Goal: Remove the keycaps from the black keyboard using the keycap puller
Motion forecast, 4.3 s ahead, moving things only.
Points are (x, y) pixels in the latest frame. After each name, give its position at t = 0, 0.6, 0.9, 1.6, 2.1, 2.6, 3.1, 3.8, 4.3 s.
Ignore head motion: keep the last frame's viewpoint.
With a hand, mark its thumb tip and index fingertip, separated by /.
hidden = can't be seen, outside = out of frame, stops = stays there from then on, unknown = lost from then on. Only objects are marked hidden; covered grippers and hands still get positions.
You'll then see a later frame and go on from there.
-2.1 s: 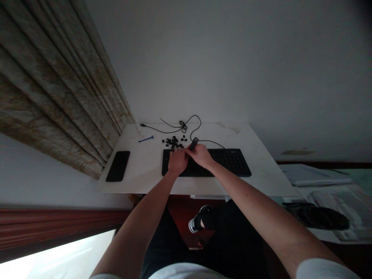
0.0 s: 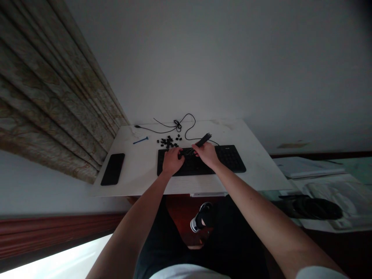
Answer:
black-handled wire keycap puller: (200, 143) (192, 142) (189, 142) (191, 143) (191, 143) (191, 144) (187, 132) (253, 149) (251, 147)
black keycap: hidden hidden hidden hidden hidden hidden hidden (182, 151) (179, 140)
left hand: (182, 157)/(182, 151) (184, 154)/(184, 154) (186, 154)/(186, 154) (187, 156)/(186, 155) (186, 155)/(185, 154) (185, 154)/(185, 154) (186, 155)/(185, 154) (181, 152)/(184, 151) (177, 142)/(179, 143)
right hand: (192, 146)/(194, 148) (186, 148)/(188, 151) (185, 149)/(186, 151) (185, 148)/(186, 151) (185, 148)/(185, 151) (185, 148)/(186, 151) (181, 138)/(182, 139) (240, 144)/(242, 148) (240, 145)/(241, 148)

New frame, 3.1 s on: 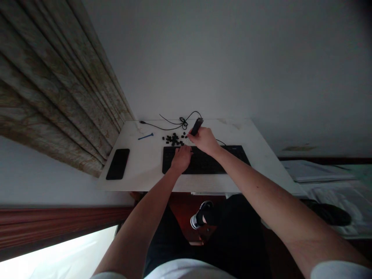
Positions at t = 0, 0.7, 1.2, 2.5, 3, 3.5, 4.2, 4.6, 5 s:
black-handled wire keycap puller: (195, 129) (262, 150) (260, 148) (218, 140) (203, 140) (203, 141) (203, 139) (205, 133) (204, 139)
black keycap: hidden (188, 148) (185, 138) stops
left hand: (192, 153)/(191, 151) (187, 149)/(190, 149) (184, 139)/(185, 140) (194, 155)/(196, 148) (193, 153)/(195, 151) (195, 153)/(195, 153) (196, 154)/(196, 153) (197, 154)/(196, 151) (193, 153)/(195, 150)
right hand: (189, 135)/(190, 136) (249, 145)/(250, 148) (249, 145)/(249, 149) (207, 143)/(208, 145) (198, 145)/(199, 149) (196, 148)/(196, 149) (198, 144)/(197, 147) (198, 139)/(199, 143) (197, 145)/(198, 148)

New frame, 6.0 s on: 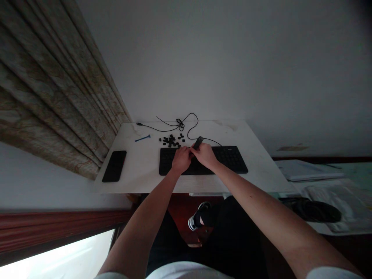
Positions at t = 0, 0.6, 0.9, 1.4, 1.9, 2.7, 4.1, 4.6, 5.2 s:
black-handled wire keycap puller: (196, 145) (198, 142) (208, 128) (256, 150) (254, 150) (254, 150) (200, 143) stops
black keycap: hidden hidden hidden (189, 150) (184, 142) hidden hidden hidden hidden
left hand: (192, 155)/(191, 154) (192, 155)/(191, 154) (191, 154)/(192, 153) (187, 151)/(191, 151) (182, 142)/(184, 143) (194, 154)/(197, 151) (193, 154)/(194, 154) stops
right hand: (191, 149)/(191, 151) (191, 144)/(191, 147) (200, 133)/(200, 134) (244, 147)/(244, 151) (242, 148)/(242, 153) (242, 148)/(242, 153) (194, 149)/(196, 151) stops

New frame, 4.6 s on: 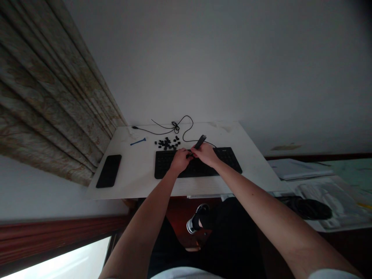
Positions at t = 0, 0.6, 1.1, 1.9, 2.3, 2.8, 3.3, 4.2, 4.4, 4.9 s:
black-handled wire keycap puller: (198, 144) (197, 146) (197, 148) (209, 136) (244, 150) (246, 150) (246, 151) (248, 151) (248, 151) (208, 142)
black keycap: hidden hidden hidden hidden (186, 150) (179, 144) hidden hidden hidden hidden
left hand: (191, 158)/(192, 157) (191, 157)/(190, 156) (190, 156)/(190, 157) (191, 156)/(192, 157) (186, 152)/(188, 151) (179, 145)/(181, 145) (176, 145)/(180, 144) (193, 156)/(197, 151) (193, 158)/(196, 152) (196, 156)/(196, 149)
right hand: (192, 150)/(191, 153) (190, 150)/(190, 153) (191, 151)/(190, 154) (200, 140)/(200, 143) (234, 147)/(234, 150) stops

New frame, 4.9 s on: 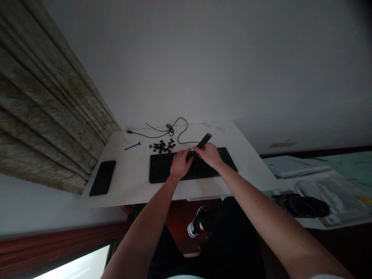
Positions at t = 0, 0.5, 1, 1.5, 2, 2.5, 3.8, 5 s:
black-handled wire keycap puller: (202, 143) (195, 145) (193, 144) (192, 147) (186, 149) (194, 145) stops
left hand: (191, 158)/(191, 150) (185, 156)/(189, 154) (185, 158)/(189, 158) stops
right hand: (194, 147)/(196, 152) (188, 151)/(191, 153) (188, 151)/(189, 154) stops

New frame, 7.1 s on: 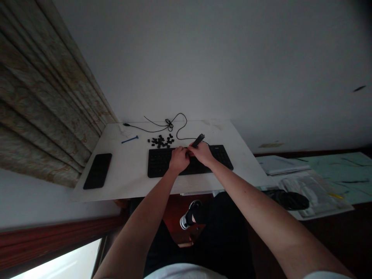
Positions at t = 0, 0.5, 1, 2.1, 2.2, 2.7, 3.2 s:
black-handled wire keycap puller: (196, 143) (195, 143) (195, 143) (192, 134) (189, 132) (238, 142) (242, 148)
left hand: (186, 155)/(188, 154) (186, 156)/(188, 154) (186, 154)/(188, 152) (186, 154)/(187, 151) (187, 154)/(187, 152) (185, 152)/(188, 150) (182, 145)/(183, 145)
right hand: (188, 148)/(187, 149) (189, 147)/(187, 150) (188, 147)/(187, 151) (186, 140)/(185, 142) (185, 137)/(185, 140) (226, 141)/(227, 143) (232, 146)/(231, 153)

